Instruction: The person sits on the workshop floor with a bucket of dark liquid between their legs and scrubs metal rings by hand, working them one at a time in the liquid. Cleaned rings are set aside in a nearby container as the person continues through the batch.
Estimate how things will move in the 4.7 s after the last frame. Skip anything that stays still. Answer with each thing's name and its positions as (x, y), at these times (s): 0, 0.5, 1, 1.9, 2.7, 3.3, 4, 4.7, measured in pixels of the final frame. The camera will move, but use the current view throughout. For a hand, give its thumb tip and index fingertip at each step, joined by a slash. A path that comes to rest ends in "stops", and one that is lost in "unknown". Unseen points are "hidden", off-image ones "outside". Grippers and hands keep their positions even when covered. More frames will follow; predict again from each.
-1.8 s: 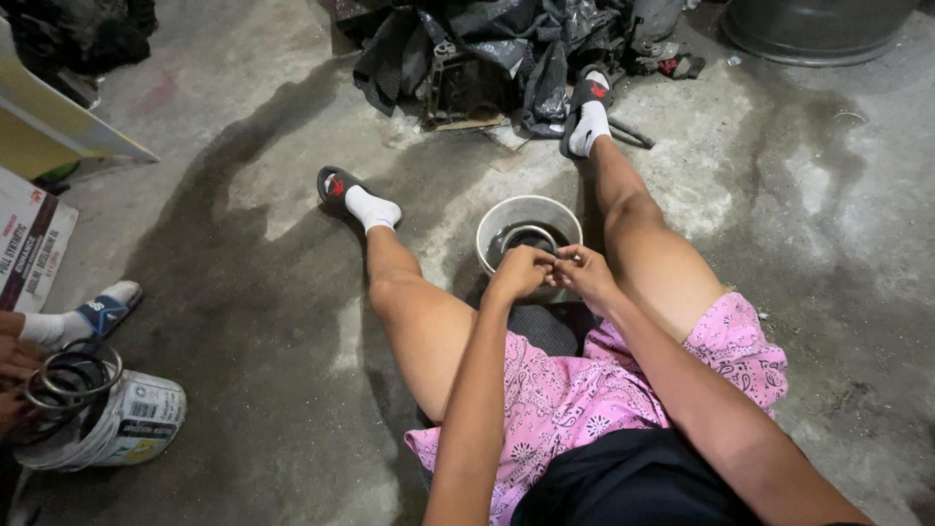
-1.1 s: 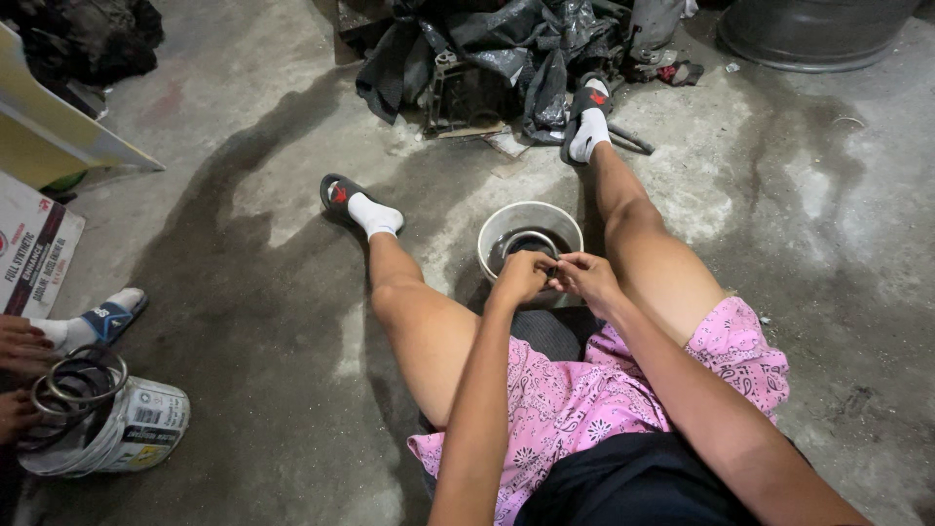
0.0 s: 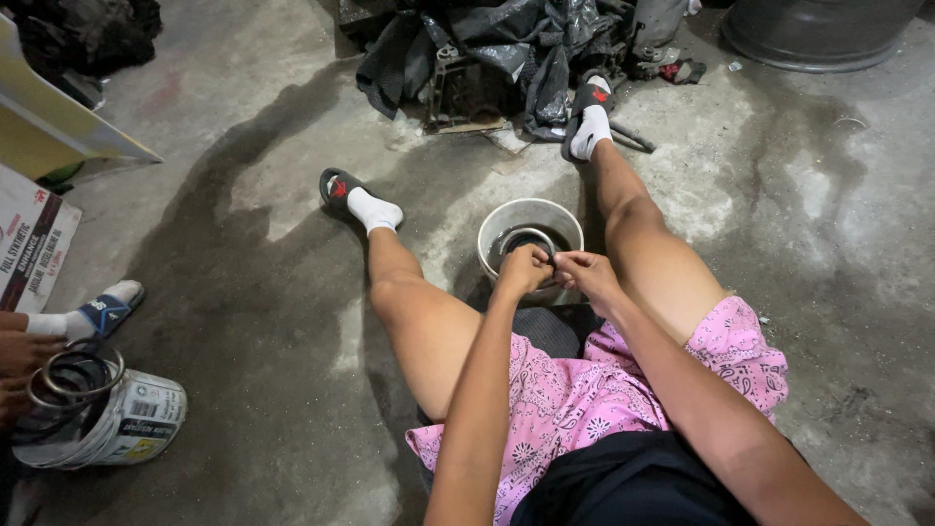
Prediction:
metal coil spring: (527, 253) (529, 254) (530, 254) (508, 244) (510, 255) (508, 255) (512, 261) (516, 259)
small dark scrubbing pad: (554, 263) (552, 264) (561, 263) (552, 253) hidden hidden hidden (547, 242)
left hand: (558, 265)/(550, 251) (556, 263)/(556, 243) (548, 275)/(557, 250) (506, 210)/(516, 224) (519, 227)/(524, 255) (521, 233)/(528, 263) (520, 246)/(505, 269) (517, 223)/(526, 251)
right hand: (545, 249)/(538, 249) (545, 251)/(542, 250) (558, 242)/(553, 243) (542, 239)/(544, 231) (515, 224)/(522, 237) (514, 223)/(529, 240) (524, 257)/(523, 270) (543, 238)/(542, 238)

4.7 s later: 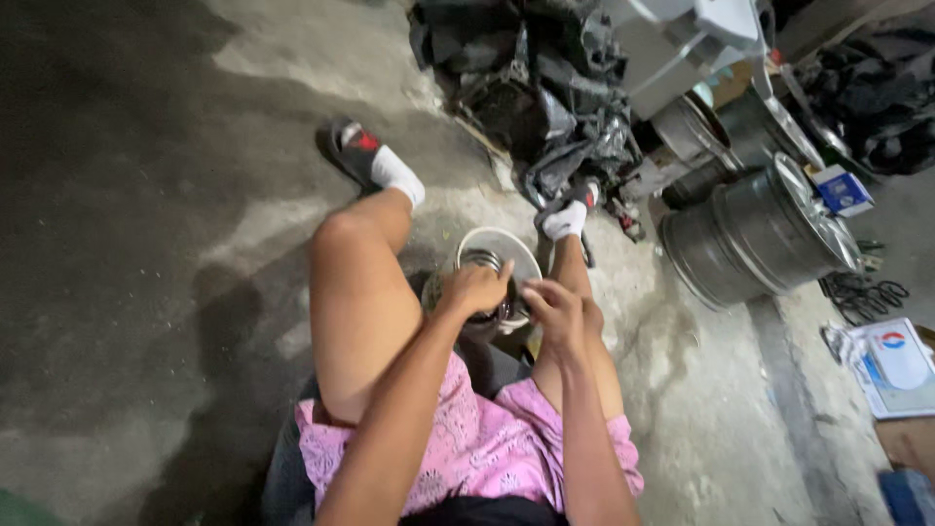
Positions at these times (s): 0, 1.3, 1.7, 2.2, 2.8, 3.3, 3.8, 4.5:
small dark scrubbing pad: (522, 291) (505, 318) (500, 316) (495, 319) (521, 311) (517, 306) (520, 297) (522, 314)
left hand: (516, 260)/(494, 284) (524, 270)/(489, 291) (519, 268)/(489, 294) (511, 261)/(488, 281) (498, 248)/(487, 255) (496, 248)/(485, 248) (497, 252)/(487, 255) (500, 260)/(486, 261)
right hand: (522, 286)/(518, 285) (502, 306)/(499, 307) (498, 313)/(497, 314) (495, 312)/(497, 314) (536, 296)/(528, 301) (528, 292)/(518, 293) (534, 285)/(527, 287) (529, 293)/(520, 293)

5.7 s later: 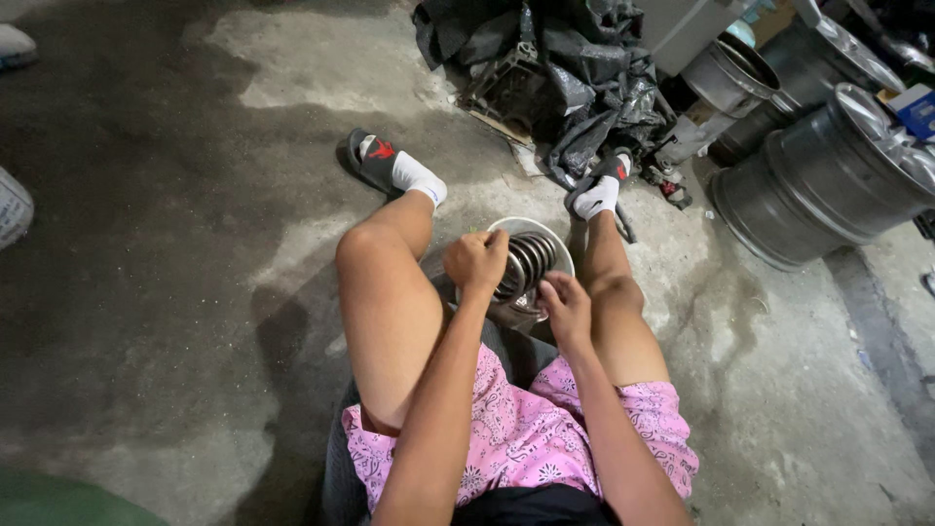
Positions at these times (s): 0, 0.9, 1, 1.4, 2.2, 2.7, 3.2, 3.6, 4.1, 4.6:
metal coil spring: (520, 266) (523, 272) (522, 272) (516, 276) (508, 286) stops
small dark scrubbing pad: (541, 288) (547, 276) (540, 277) (534, 291) (532, 301) (537, 303) (536, 302) (538, 307) (536, 307) (540, 300)
left hand: (502, 225)/(493, 235) (507, 230)/(499, 237) (510, 230)/(502, 240) (521, 249)/(513, 256) (531, 249)/(517, 265) (539, 249)/(522, 262) (543, 247)/(530, 258) (547, 250)/(530, 263) (544, 250)/(526, 261) (540, 251)/(522, 262)
right hand: (540, 270)/(540, 265) (549, 265)/(539, 262) (541, 267)/(535, 260) (529, 277)/(522, 270) (532, 290)/(522, 280) (521, 290)/(529, 289) stops

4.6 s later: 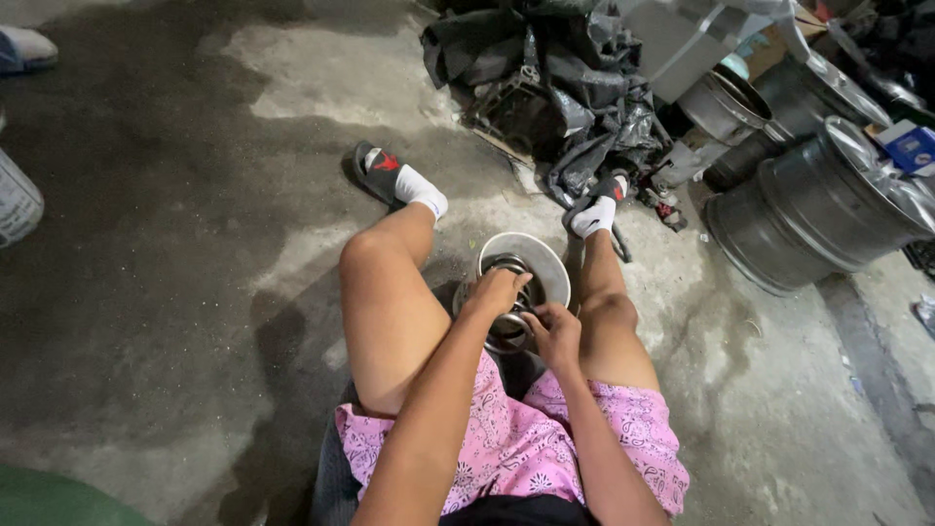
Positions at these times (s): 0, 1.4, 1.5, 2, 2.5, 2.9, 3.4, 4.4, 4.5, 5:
left hand: (537, 266)/(520, 277) (541, 269)/(523, 280) (542, 271)/(522, 281) (544, 272)/(524, 281) (532, 272)/(513, 284) (530, 270)/(511, 295) stops
right hand: (516, 303)/(529, 303) (512, 298)/(525, 304) (514, 305)/(519, 303) (516, 306)/(516, 306) (507, 311)/(517, 319) (510, 317)/(513, 315) (499, 310)/(513, 315) (500, 307)/(518, 311) (513, 314)/(515, 315) (514, 317)/(515, 313)

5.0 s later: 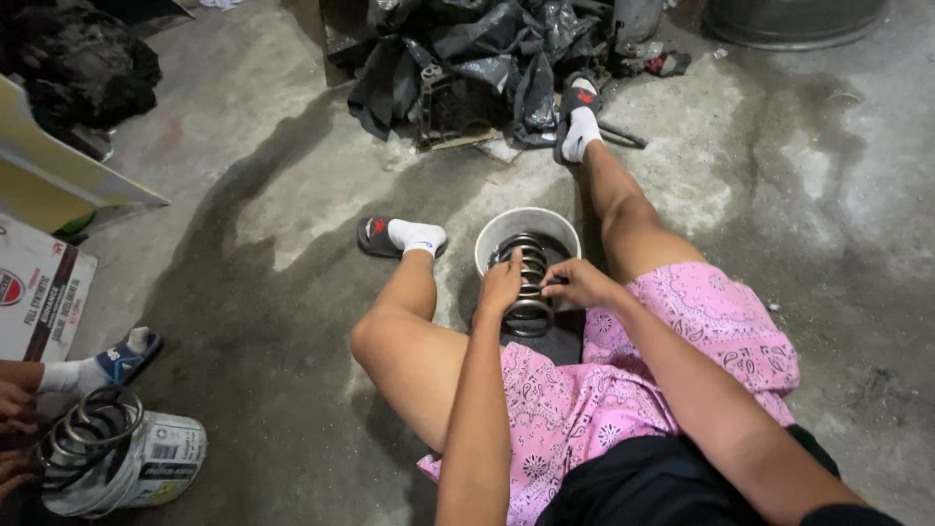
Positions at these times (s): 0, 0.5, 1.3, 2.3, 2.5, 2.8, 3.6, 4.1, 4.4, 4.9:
small dark scrubbing pad: (552, 282) (549, 283) (550, 284) (548, 279) (539, 278) (535, 278) (534, 277) (535, 275) (546, 282) (541, 276)

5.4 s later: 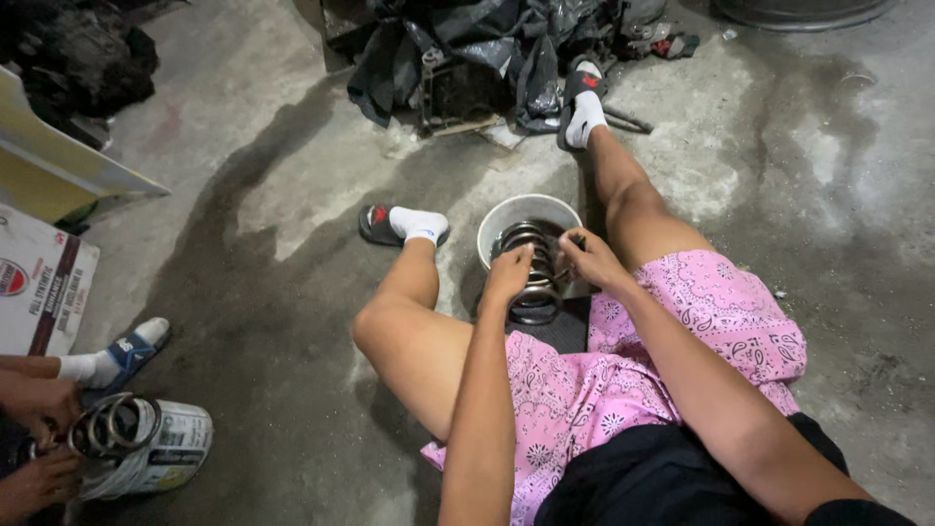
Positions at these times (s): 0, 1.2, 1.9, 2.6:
metal coil spring: (530, 273) (527, 283) (535, 272) (558, 245)
left hand: (536, 236)/(536, 242) (542, 304)/(531, 296) (546, 314)/(544, 281) (575, 282)/(571, 264)
right hand: (544, 223)/(542, 231) (559, 308)/(565, 311) (554, 243)/(542, 241) (568, 172)/(568, 176)

